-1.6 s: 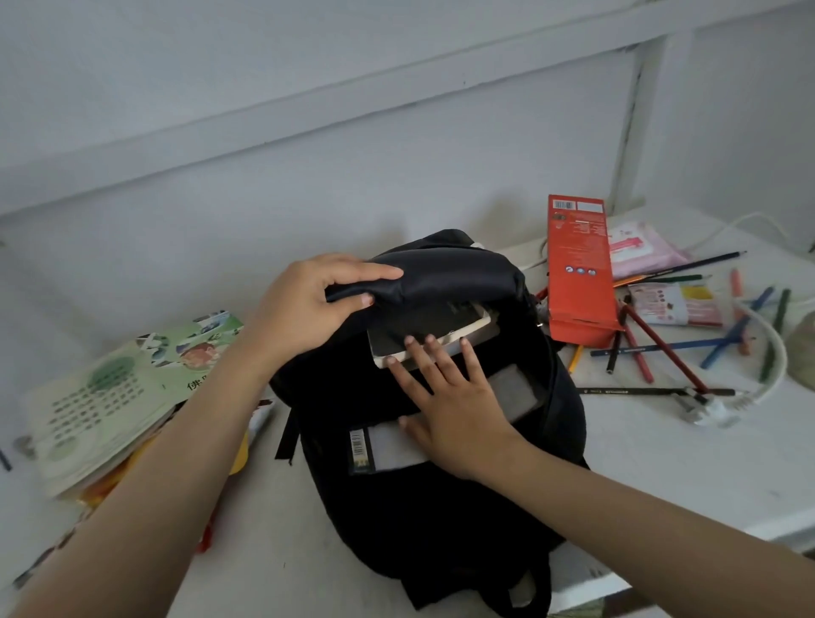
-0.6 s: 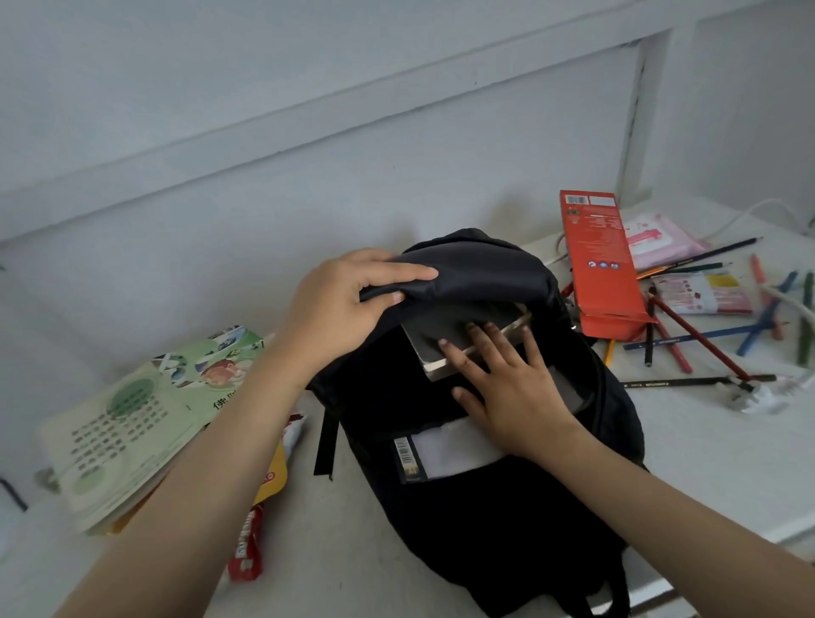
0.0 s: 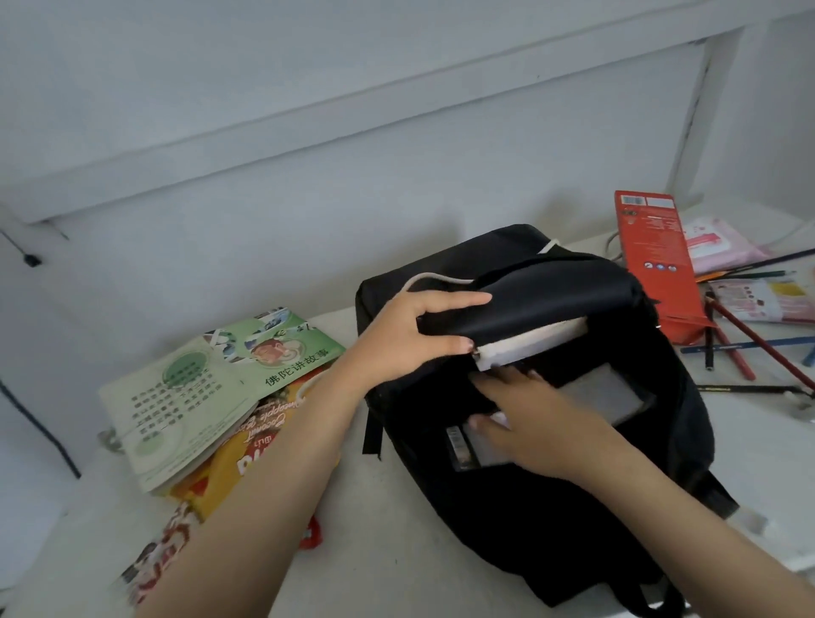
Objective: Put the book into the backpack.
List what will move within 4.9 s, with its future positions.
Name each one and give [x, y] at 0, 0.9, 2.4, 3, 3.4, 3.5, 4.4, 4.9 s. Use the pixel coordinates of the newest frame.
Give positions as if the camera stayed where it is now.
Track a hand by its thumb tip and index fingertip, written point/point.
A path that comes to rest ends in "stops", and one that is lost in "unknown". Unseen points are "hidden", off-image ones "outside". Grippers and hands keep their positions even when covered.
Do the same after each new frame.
black backpack: [541, 414] [442, 428] [442, 428] [442, 428] [473, 422] [476, 424] [465, 430] [465, 425]
pale green book: [210, 389] [191, 390] [382, 364] [644, 391] [695, 442] [684, 456] [556, 353] [542, 343]
left hand: [471, 344]/[493, 294] [170, 487]/[178, 461] [293, 343]/[284, 287] [523, 372]/[510, 273] [504, 354]/[554, 318] [498, 344]/[558, 323] [491, 297]/[537, 270] [496, 296]/[534, 277]
right hand: [466, 408]/[464, 365] [215, 425]/[212, 376] [446, 316]/[437, 262] [751, 447]/[769, 368] outside outside [621, 383]/[638, 348] [585, 355]/[621, 355]

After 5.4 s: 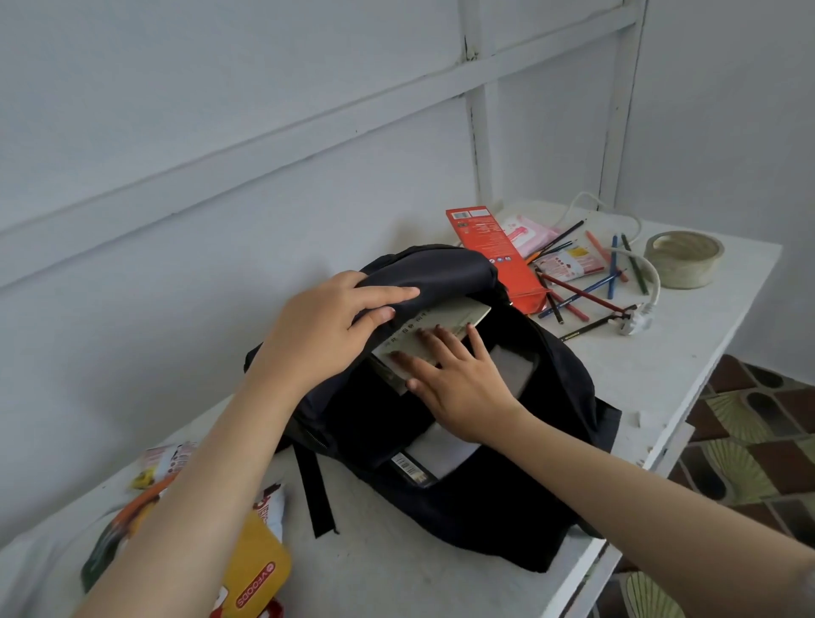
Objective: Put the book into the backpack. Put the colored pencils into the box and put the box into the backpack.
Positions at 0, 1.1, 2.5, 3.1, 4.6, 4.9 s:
black backpack: [439, 414] [449, 402] [468, 396] [462, 415] [461, 366] [462, 370]
pale green book: [427, 338] [429, 358] [429, 358] [429, 358] hidden hidden
roll of clear tape: [684, 259] [684, 259] [636, 219] [513, 356] [503, 371] [503, 371]
red colored-pencil box: [497, 257] [497, 257] [497, 257] [497, 257] [493, 198] [541, 171]
left hand: [389, 303]/[419, 284] [414, 319]/[435, 295] [475, 340]/[444, 302] [423, 349]/[412, 297] [477, 258]/[464, 230] [518, 242]/[506, 153]
right hand: [414, 377]/[410, 364] [522, 329]/[513, 310] [644, 238]/[644, 232] [539, 386]/[529, 378] [498, 222]/[505, 206] [585, 159]/[528, 178]

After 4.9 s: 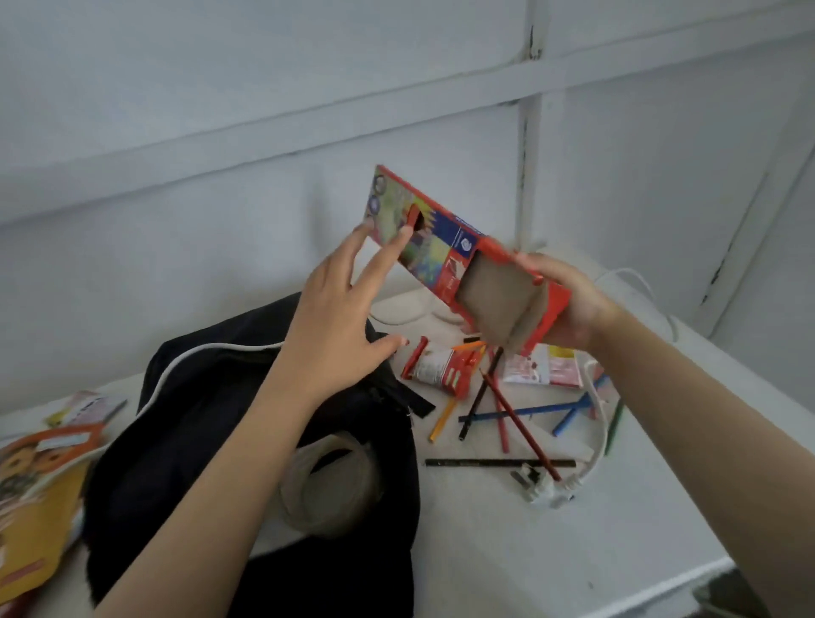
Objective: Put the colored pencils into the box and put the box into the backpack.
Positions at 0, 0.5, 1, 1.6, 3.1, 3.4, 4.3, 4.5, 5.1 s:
red colored-pencil box: [456, 259] [622, 320] [731, 405] outside [753, 516] stops
green pencil: [614, 426] [614, 426] [614, 426] [614, 426] [612, 387] [717, 351] [701, 476] stops
dark blue pencil: [522, 412] [522, 412] [522, 412] [522, 412] [583, 409] [580, 409] [701, 379] [712, 411] [729, 384]
left hand: [407, 337]/[400, 226] [550, 380]/[541, 271] [709, 474]/[628, 359] [803, 545]/[737, 441] [585, 381]/[581, 375] [595, 414]/[603, 408] [712, 337]/[742, 318] [733, 364]/[755, 345] [737, 362]/[754, 336]
right hand: [509, 263]/[462, 255] [745, 241]/[645, 244] [790, 346]/[755, 311] outside [637, 337]/[647, 317] [775, 296]/[801, 287] [753, 457]/[753, 444] [766, 474]/[738, 452] [788, 482]/[740, 454]

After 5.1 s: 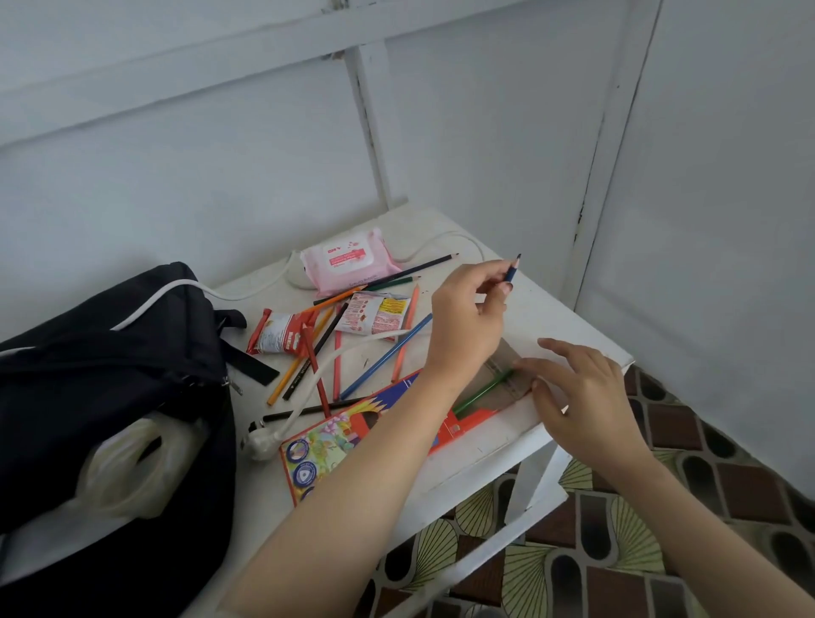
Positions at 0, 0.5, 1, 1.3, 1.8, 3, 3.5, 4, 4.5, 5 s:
dark blue pencil: [493, 306] [489, 373] [474, 397] [474, 397] [474, 397] [474, 397] [474, 397] [474, 397] hidden hidden
light blue pencil: [386, 357] [386, 357] [386, 357] [388, 332] [346, 294] [353, 312] [361, 309] [425, 302] [484, 342] [468, 383]
peach pencil: [406, 331] [406, 331] [406, 331] [406, 331] [394, 321] [414, 332] [483, 302] [498, 365] [483, 394] [481, 406]
left hand: [496, 286]/[507, 262] [479, 376]/[494, 365] [423, 365]/[430, 355] [394, 346]/[392, 329] [355, 318]/[361, 302] [358, 327]/[360, 311] [364, 323]/[366, 304] [428, 316]/[430, 303] [476, 354]/[484, 337] [454, 388]/[450, 397]
right hand: [541, 379]/[519, 364] [542, 380]/[519, 362] [490, 351]/[483, 370] [455, 278]/[448, 278] [395, 302]/[419, 280] [428, 293]/[455, 256] [517, 259]/[530, 240] [510, 347]/[535, 324] [529, 379]/[506, 369] [499, 383]/[482, 371]

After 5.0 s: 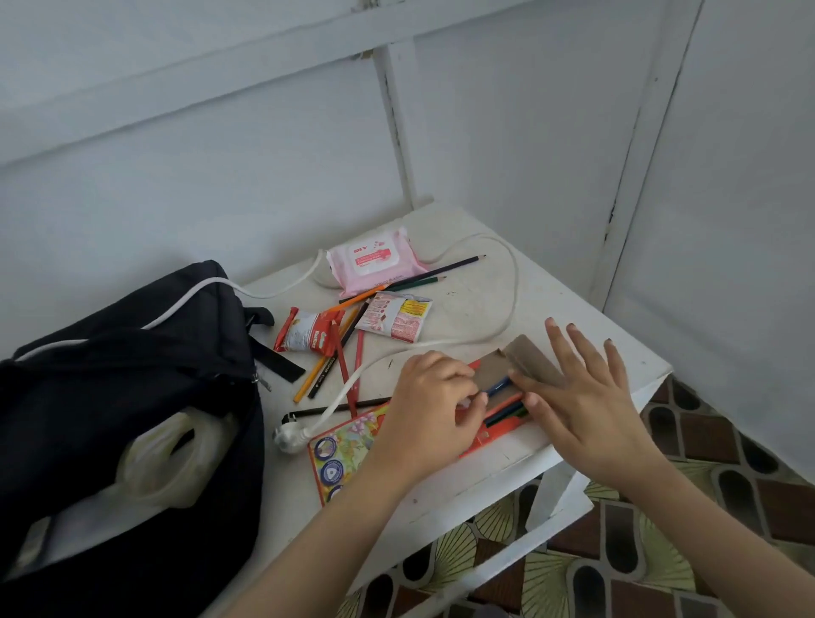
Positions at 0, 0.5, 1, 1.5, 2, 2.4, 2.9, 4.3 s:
red pencil: [344, 370] [344, 370] [341, 358] [334, 280] [413, 278] [451, 310] [505, 308] [486, 385]
dark green pencil: [415, 284] [415, 284] [410, 288] [470, 266] [537, 326] [531, 364] [504, 392] [491, 392]
dark brown pencil: [341, 408] [341, 408] [341, 408] [341, 408] [341, 408] [341, 408] [341, 408] [355, 396]
left hand: [481, 393]/[477, 402] [332, 350]/[317, 366] [353, 351]/[341, 364] [341, 290]/[344, 285] [419, 288]/[422, 278] [457, 319]/[461, 305] [497, 332]/[498, 309] [347, 403]/[352, 397]
right hand: [529, 389]/[509, 376] [468, 285]/[462, 276] [435, 275]/[433, 278] [535, 238]/[532, 239] [603, 275]/[620, 275] [577, 303]/[591, 299] [547, 386]/[535, 376] [460, 286]/[458, 270]

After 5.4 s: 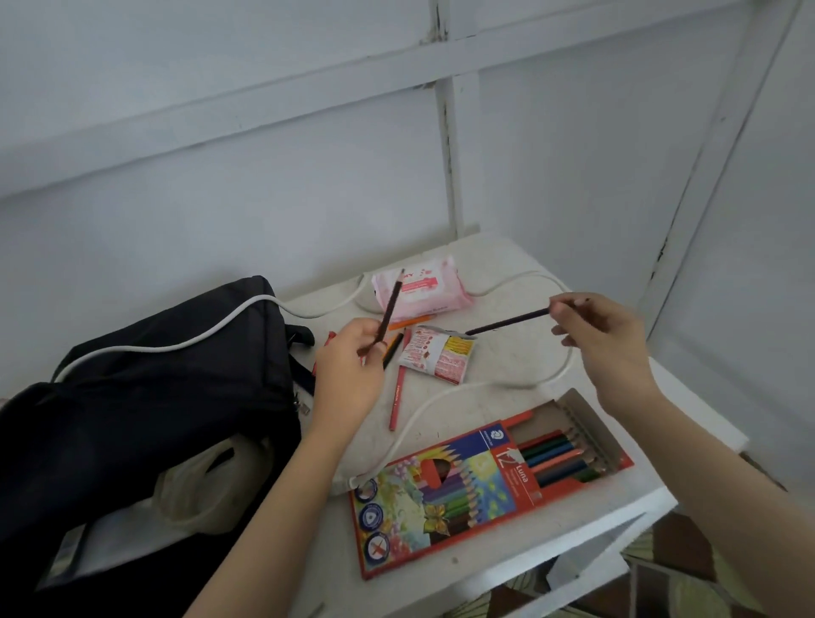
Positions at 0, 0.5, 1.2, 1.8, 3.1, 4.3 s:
dark brown pencil: [385, 322] [475, 347] [602, 381] [622, 416] hidden hidden
dark purple pencil: [522, 317] [624, 406] [555, 450] hidden hidden hidden
black pencil: [392, 349] [392, 349] [392, 349] [392, 349] [377, 376] [456, 345]
pink pencil: [396, 398] [396, 398] [396, 398] [396, 398] [396, 399] [583, 388]
left hand: [378, 341]/[390, 329] [453, 356]/[459, 339] [534, 378]/[545, 365] [552, 409]/[567, 388] [359, 402]/[353, 406] [468, 391]/[474, 389]
right hand: [557, 304]/[552, 301] [672, 362]/[701, 345] [596, 460]/[577, 434] [618, 447]/[604, 399] [387, 381]/[417, 376] [587, 362]/[563, 399]

